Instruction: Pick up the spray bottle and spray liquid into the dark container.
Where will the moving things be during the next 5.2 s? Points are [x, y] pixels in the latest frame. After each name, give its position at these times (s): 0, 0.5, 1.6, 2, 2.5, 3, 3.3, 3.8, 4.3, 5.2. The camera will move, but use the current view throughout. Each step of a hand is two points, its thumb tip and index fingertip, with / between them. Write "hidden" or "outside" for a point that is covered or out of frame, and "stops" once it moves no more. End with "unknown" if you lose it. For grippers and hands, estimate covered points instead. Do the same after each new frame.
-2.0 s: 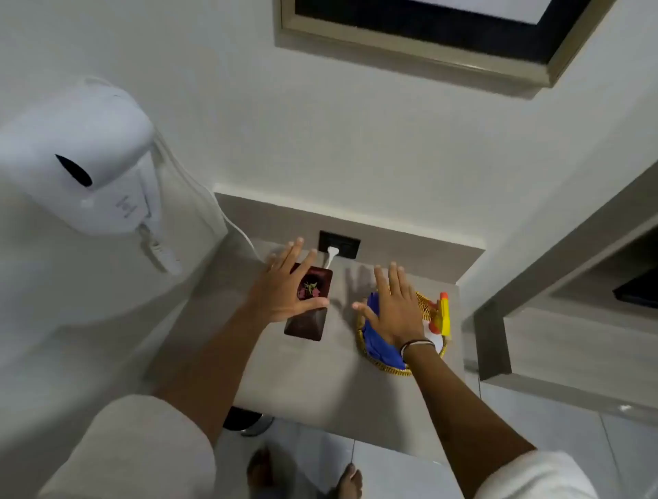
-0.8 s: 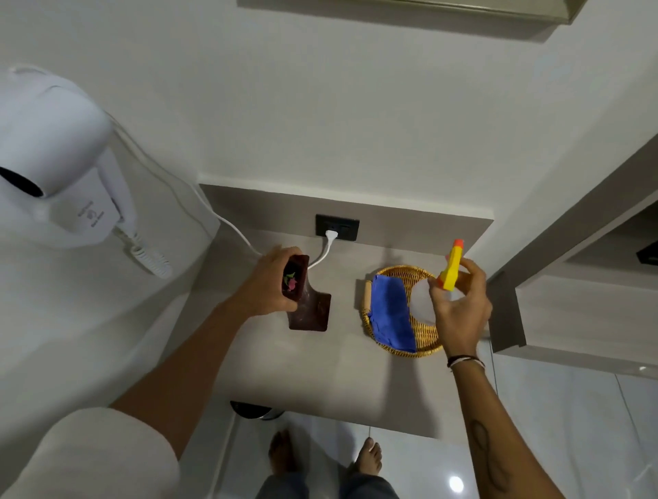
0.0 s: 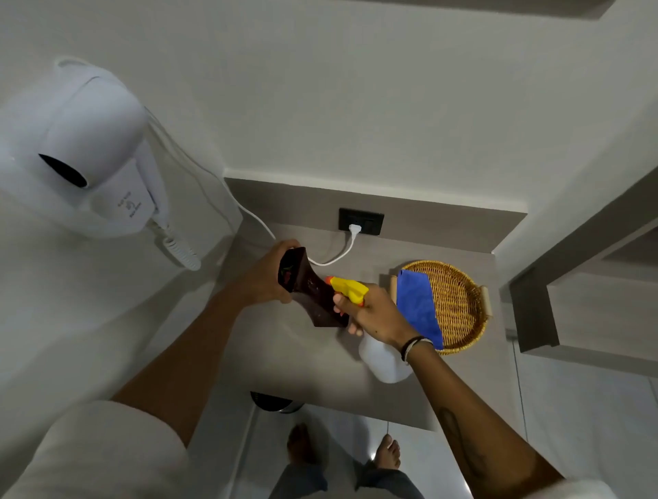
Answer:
white spray bottle with yellow trigger head: [374, 337] [378, 334] [401, 345] [404, 353] [389, 350] [392, 354] [405, 360] [408, 353] [406, 355] [407, 364]
dark red square vase: [311, 289] [309, 289] [323, 292] [322, 298] [316, 301] [317, 302] [326, 304] [333, 302] [331, 305] [325, 305]
left hand: [285, 303]/[296, 250] [284, 304]/[292, 249] [345, 280]/[316, 248] [316, 317]/[334, 256] [298, 315]/[297, 261] [294, 317]/[298, 259] [314, 317]/[313, 261] [360, 297]/[317, 261] [326, 324]/[338, 269] [312, 327]/[310, 263]
right hand: [337, 296]/[331, 276] [336, 293]/[331, 279] [366, 297]/[372, 303] [368, 307]/[368, 300] [347, 306]/[341, 286] [348, 308]/[343, 292] [364, 321]/[368, 321] [375, 306]/[381, 309] [373, 311]/[373, 306] [361, 320]/[359, 308]

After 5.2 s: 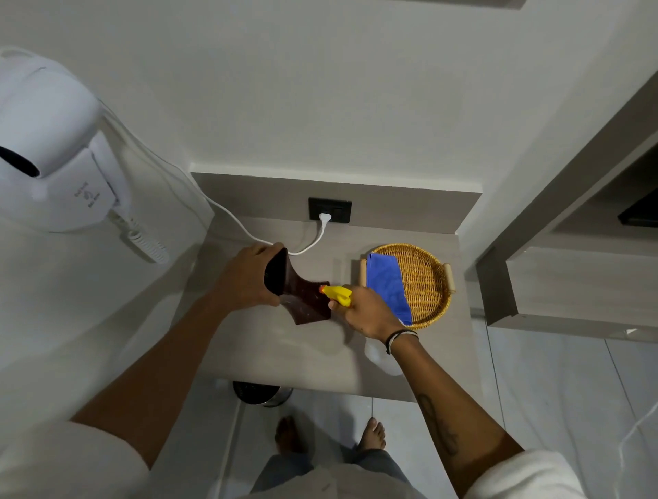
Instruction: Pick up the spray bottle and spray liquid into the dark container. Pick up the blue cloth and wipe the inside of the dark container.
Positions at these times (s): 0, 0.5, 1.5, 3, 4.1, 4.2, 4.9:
white spray bottle with yellow trigger head: [374, 336] [377, 336] [357, 338] [434, 278] stops
dark red square vase: [295, 288] [306, 284] [288, 292] [298, 288] [303, 286] [303, 286] [280, 282]
blue cloth: [388, 285] [388, 285] [388, 285] [388, 285] [378, 282] [378, 283] [297, 303]
left hand: [282, 308]/[278, 249] [310, 309]/[302, 241] [266, 307]/[270, 249] [281, 311]/[284, 254] [292, 305]/[293, 251] [291, 305]/[291, 251] [275, 300]/[275, 252]
right hand: [330, 299]/[328, 289] [339, 297]/[339, 291] [314, 298]/[309, 282] [386, 261]/[392, 240] [372, 285]/[376, 264] [374, 286]/[377, 266] [316, 286]/[317, 262]

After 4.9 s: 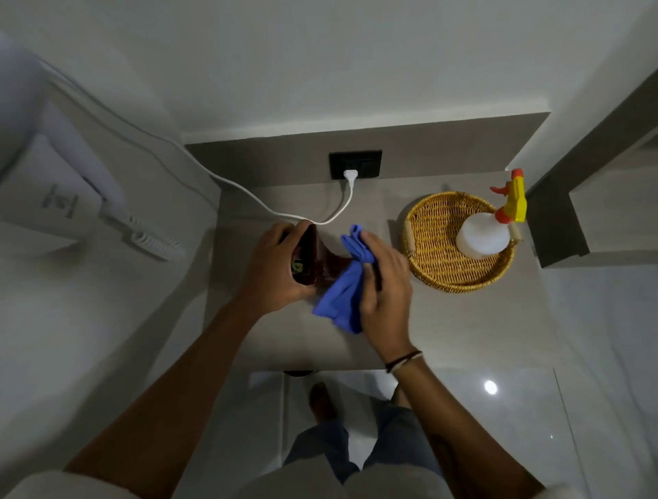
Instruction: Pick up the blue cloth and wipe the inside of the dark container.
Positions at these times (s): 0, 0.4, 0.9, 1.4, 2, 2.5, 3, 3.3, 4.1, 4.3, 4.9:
dark red square vase: [321, 263] [317, 267] [318, 265] [308, 267] [321, 271] [326, 278] [320, 288] [328, 285] [320, 276] stops
blue cloth: [347, 286] [341, 286] [339, 274] [322, 264] [367, 299] [381, 294] [353, 286] [306, 297] [375, 306] [371, 299] [367, 280]
left hand: [319, 286]/[307, 228] [310, 291]/[295, 232] [314, 291]/[300, 233] [310, 292]/[293, 236] [314, 264]/[278, 233] [307, 318]/[299, 264] [303, 325]/[294, 273] [309, 320]/[298, 271] [304, 283]/[287, 260] [303, 275]/[272, 227] [302, 314]/[284, 252]
right hand: [369, 265]/[366, 235] [349, 286]/[351, 252] [346, 283]/[344, 250] [328, 276]/[325, 241] [389, 271]/[378, 266] [404, 264]/[396, 254] [368, 288]/[362, 256] [319, 294]/[307, 257] [393, 277]/[381, 270] [388, 269]/[376, 263] [386, 264]/[381, 246]

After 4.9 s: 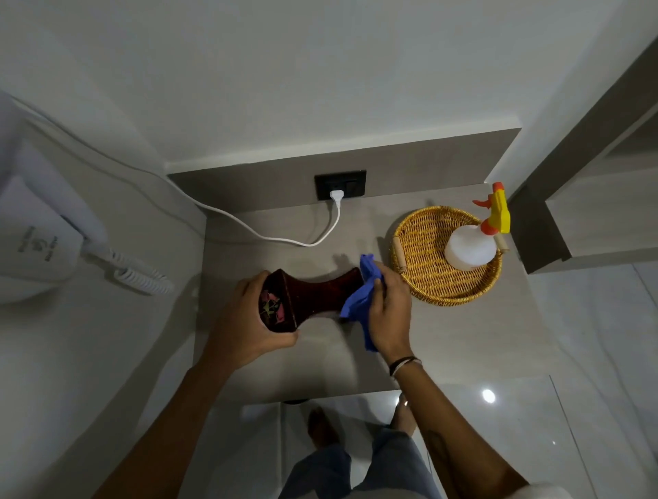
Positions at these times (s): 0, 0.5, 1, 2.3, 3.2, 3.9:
dark red square vase: [314, 296] [311, 302] [310, 301] [317, 303] [307, 297] [326, 269]
blue cloth: [362, 300] [347, 287] [331, 285] [294, 315] [321, 322] [418, 235]
left hand: [298, 341]/[276, 277] [296, 337]/[281, 294] [301, 338]/[282, 295] [298, 338]/[286, 286] [299, 335]/[286, 278] [339, 296]/[315, 233]
right hand: [380, 282]/[374, 265] [351, 307]/[346, 274] [342, 302]/[331, 270] [305, 307]/[291, 275] [328, 306]/[321, 271] [426, 250]/[423, 215]

